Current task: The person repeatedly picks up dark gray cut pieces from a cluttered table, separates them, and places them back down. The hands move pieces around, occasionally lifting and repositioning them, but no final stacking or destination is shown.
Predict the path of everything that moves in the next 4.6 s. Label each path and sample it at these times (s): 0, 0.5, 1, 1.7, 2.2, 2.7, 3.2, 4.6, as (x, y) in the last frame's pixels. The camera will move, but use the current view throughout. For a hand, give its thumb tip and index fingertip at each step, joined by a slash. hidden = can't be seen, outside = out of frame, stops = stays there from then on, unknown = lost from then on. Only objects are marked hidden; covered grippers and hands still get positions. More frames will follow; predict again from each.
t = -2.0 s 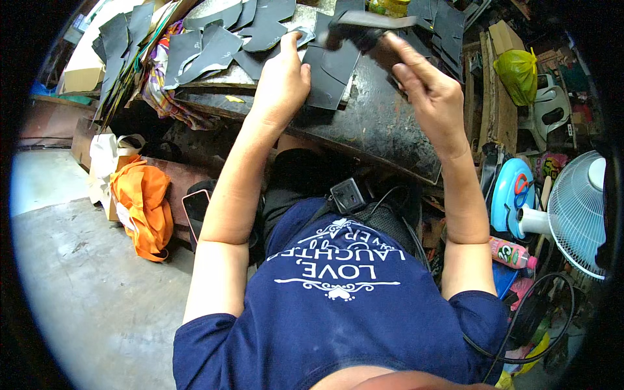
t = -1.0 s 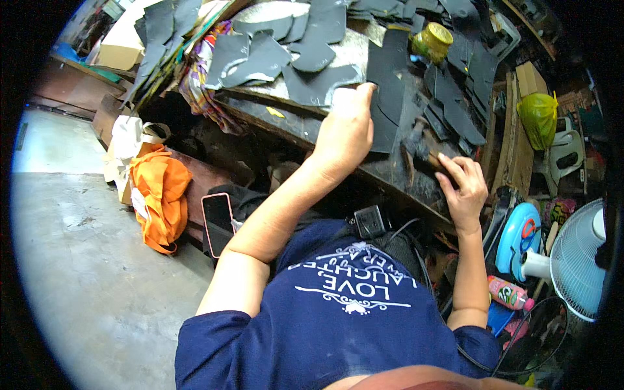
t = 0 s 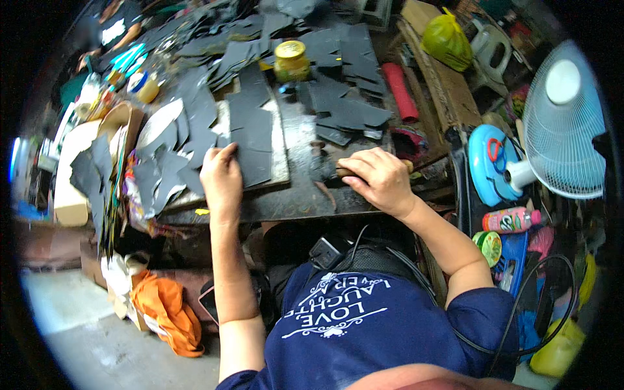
long joined dark gray piece: (251, 127) (253, 121) (252, 125) (252, 125) (252, 125) (252, 125) (252, 125) (233, 118)
notched dark gray cut piece: (357, 54) (357, 54) (360, 43) (367, 37) (303, 91) (307, 121) (286, 132) (285, 132)
left hand: (231, 157)/(232, 143) (231, 155)/(231, 141) (259, 156)/(256, 148) (252, 167)/(248, 159) (258, 161)/(224, 145) (250, 172)/(240, 159) (276, 169)/(262, 154) (257, 160)/(242, 142)
right hand: (348, 179)/(346, 162) (357, 56)/(382, 49) (368, 60)/(382, 42) (380, 39)/(384, 33) (338, 89)/(337, 73) (346, 118)/(338, 101) (328, 136)/(319, 107) (312, 139)/(311, 109)

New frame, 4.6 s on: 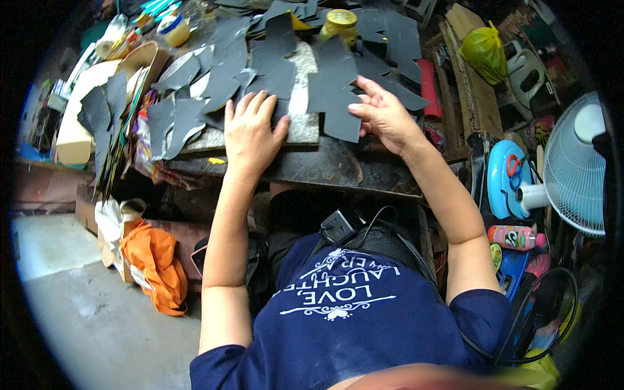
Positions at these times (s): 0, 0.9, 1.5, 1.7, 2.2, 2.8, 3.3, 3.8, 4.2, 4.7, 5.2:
long notched dark gray cut piece: (402, 44) (402, 44) (400, 43) (411, 51) (420, 56) (408, 72) (405, 73) (425, 74) (427, 81) (397, 97) (389, 101)
small L-shaped dark gray piece: hidden hidden hidden hidden (382, 84) (370, 71) (370, 121) (359, 130) (363, 135) (330, 158) (321, 165)
left hand: (285, 118)/(273, 96) (308, 130)/(301, 111) (297, 126)/(295, 114) (294, 123)/(294, 113) (295, 116)/(291, 106) (377, 110)/(372, 110) (351, 147)/(358, 139) (354, 152)/(345, 106) (353, 151)/(350, 111) (330, 153)/(313, 136) (320, 161)/(305, 145)
right hand: (348, 107)/(350, 80) (405, 48)/(423, 44) (405, 50)/(415, 43) (423, 37)/(424, 33) (432, 51)/(431, 47) (423, 73)/(418, 70) (414, 77)/(412, 71) (431, 77)/(432, 66) (434, 87)/(430, 77) (408, 98)/(402, 88) (398, 94)/(409, 76)

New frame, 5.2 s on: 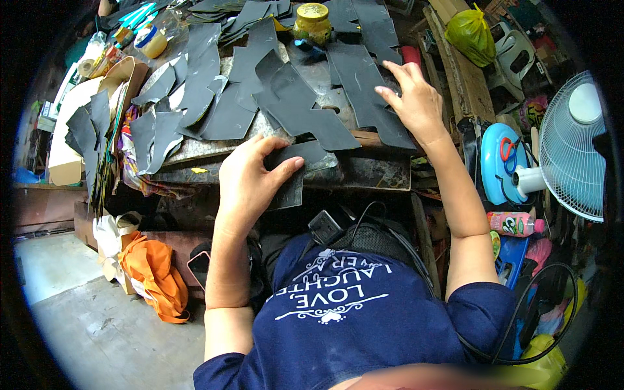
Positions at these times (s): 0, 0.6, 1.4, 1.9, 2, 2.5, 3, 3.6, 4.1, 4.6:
long notched dark gray cut piece: (369, 93) (397, 105) stops
small L-shaped dark gray piece: (297, 168) (300, 162) (316, 173) (299, 171) (299, 168) (300, 166) (284, 171) (287, 167) (296, 167) (295, 178)
long notched dark gray cut piece: (376, 27) (376, 27) (376, 27) (376, 27) (376, 27) (379, 27) (393, 20) outside (327, 84) (309, 93)
notched dark gray cut piece: (302, 105) (316, 101) (316, 78) (326, 81) stops
left hand: (299, 162)/(283, 147) (289, 139)/(292, 135) (302, 165)/(295, 160) (284, 159)/(281, 144) (284, 159)/(280, 137) (292, 152)/(290, 131) (279, 150)/(276, 135) (287, 145)/(290, 118) (300, 133)/(304, 116) (304, 136)/(305, 115)
right hand: (378, 84)/(388, 64) (335, 107)/(344, 90) (335, 98)/(326, 70) (377, 48)/(384, 42) (381, 42)/(398, 41) (379, 59)/(398, 52) (406, 39)/(409, 35) (419, 47)/(416, 27) (335, 86)/(347, 51) (322, 99)/(329, 63)

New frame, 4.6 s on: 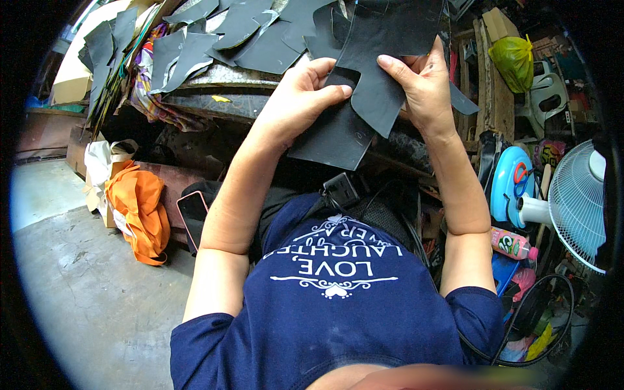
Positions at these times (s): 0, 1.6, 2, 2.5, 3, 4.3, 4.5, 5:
wooden-handled hammer: hidden hidden hidden hidden hidden (393, 103) (411, 79) (376, 71)
small L-shaped dark gray piece: (334, 127) (338, 137) (340, 138) (341, 141) (344, 138) (274, 130) (314, 124) (294, 118)
long notched dark gray cut piece: (388, 44) (386, 66) (377, 71) (377, 78) (372, 79) (302, 16) (346, 22) (294, 29)
left hand: (352, 89)/(355, 70) (367, 73)/(367, 83) (368, 73)/(366, 78) (368, 73)/(366, 79) (368, 100)/(362, 71) (275, 77)/(283, 69) (320, 72)/(321, 63) (294, 79)/(297, 63)
right hand: (381, 59)/(396, 30) (380, 80)/(391, 51) (376, 90)/(380, 62) (369, 100)/(379, 67) (367, 92)/(380, 56) (394, 118)/(402, 96) (412, 99)/(418, 85) (365, 97)/(375, 81)

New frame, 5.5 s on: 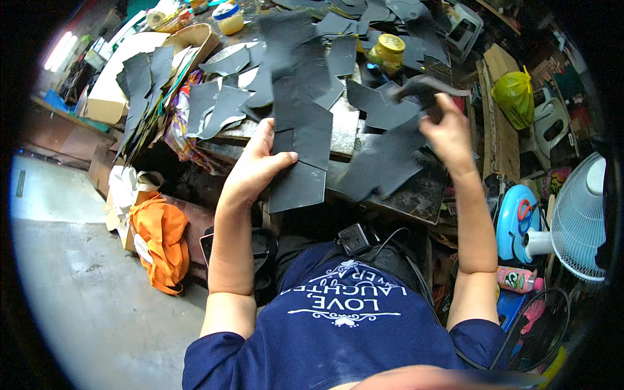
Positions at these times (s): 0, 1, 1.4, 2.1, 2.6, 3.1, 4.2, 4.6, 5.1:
wooden-handled hammer: (429, 97) (343, 128) (348, 122) (359, 146) (383, 113) (347, 118) (364, 122) (399, 155) (394, 168)
small L-shaped dark gray piece: (295, 183) (323, 163) (329, 157) (327, 146) (299, 188) (287, 217) (267, 215) (156, 123) (155, 110)
long notched dark gray cut piece: (295, 88) (344, 91) (352, 80) (345, 92) (333, 117) (328, 145) (312, 143) (169, 64) (148, 77)
left hand: (297, 154)/(288, 114) (316, 153)/(304, 134) (323, 143)/(308, 124) (315, 129)/(302, 114) (293, 170)/(302, 149) (279, 197)/(291, 177) (256, 196)/(267, 173) (148, 119)/(150, 102) (156, 116)/(145, 108)
right hand: (422, 117)/(428, 99) (360, 126)/(359, 106) (365, 126)/(364, 105) (376, 147)/(379, 122) (395, 126)/(397, 107) (363, 123)/(364, 101) (386, 132)/(391, 118) (413, 159)/(414, 138) (413, 169)/(411, 147)

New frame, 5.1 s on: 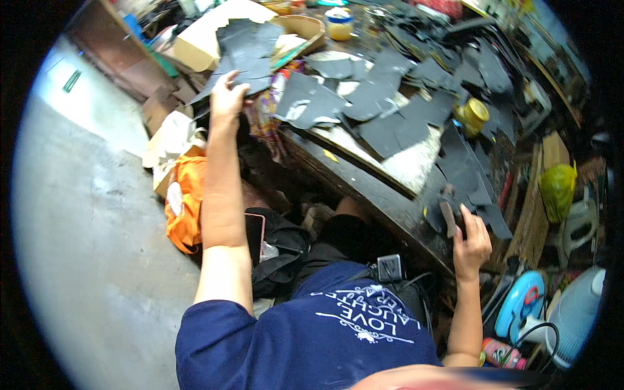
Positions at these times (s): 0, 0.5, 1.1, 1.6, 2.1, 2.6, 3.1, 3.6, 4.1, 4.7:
wooden-handled hammer: (452, 218) (452, 217) (454, 219) (510, 196) (502, 156) (506, 169) stops
notched dark gray cut piece: (449, 198) (449, 198) (449, 198) (449, 198) (449, 198) (464, 199) (457, 186) (417, 147) stops
small L-shaped dark gray piece: (249, 78) (257, 75) (251, 57) stops
long notched dark gray cut piece: (249, 44) (282, 47) (268, 42) stops
notched dark gray cut piece: (455, 158) (455, 158) (455, 158) (455, 158) (455, 158) (455, 158) (482, 157) (448, 160) (441, 162) (440, 163)
long curved dark gray piece: (378, 86) (378, 86) (378, 86) (378, 86) (378, 86) (378, 86) (378, 86) (378, 86) (381, 80) (384, 69)
left hand: (247, 83)/(238, 71) (248, 78)/(248, 63) (241, 71)/(208, 64) (409, 161)/(414, 145) (418, 196)/(422, 180) (413, 233)/(438, 215) (417, 213)/(439, 205) (400, 170)/(406, 151) (348, 104)/(350, 98) (355, 101)/(359, 91)
right hand: (458, 226)/(464, 206) (458, 226)/(464, 206) (455, 227)/(463, 207) (494, 205)/(506, 191) (498, 167)/(503, 150) (475, 186)/(482, 179) (496, 174)/(501, 169) (461, 195)/(468, 172) (451, 195)/(460, 170) (449, 195)/(458, 172)

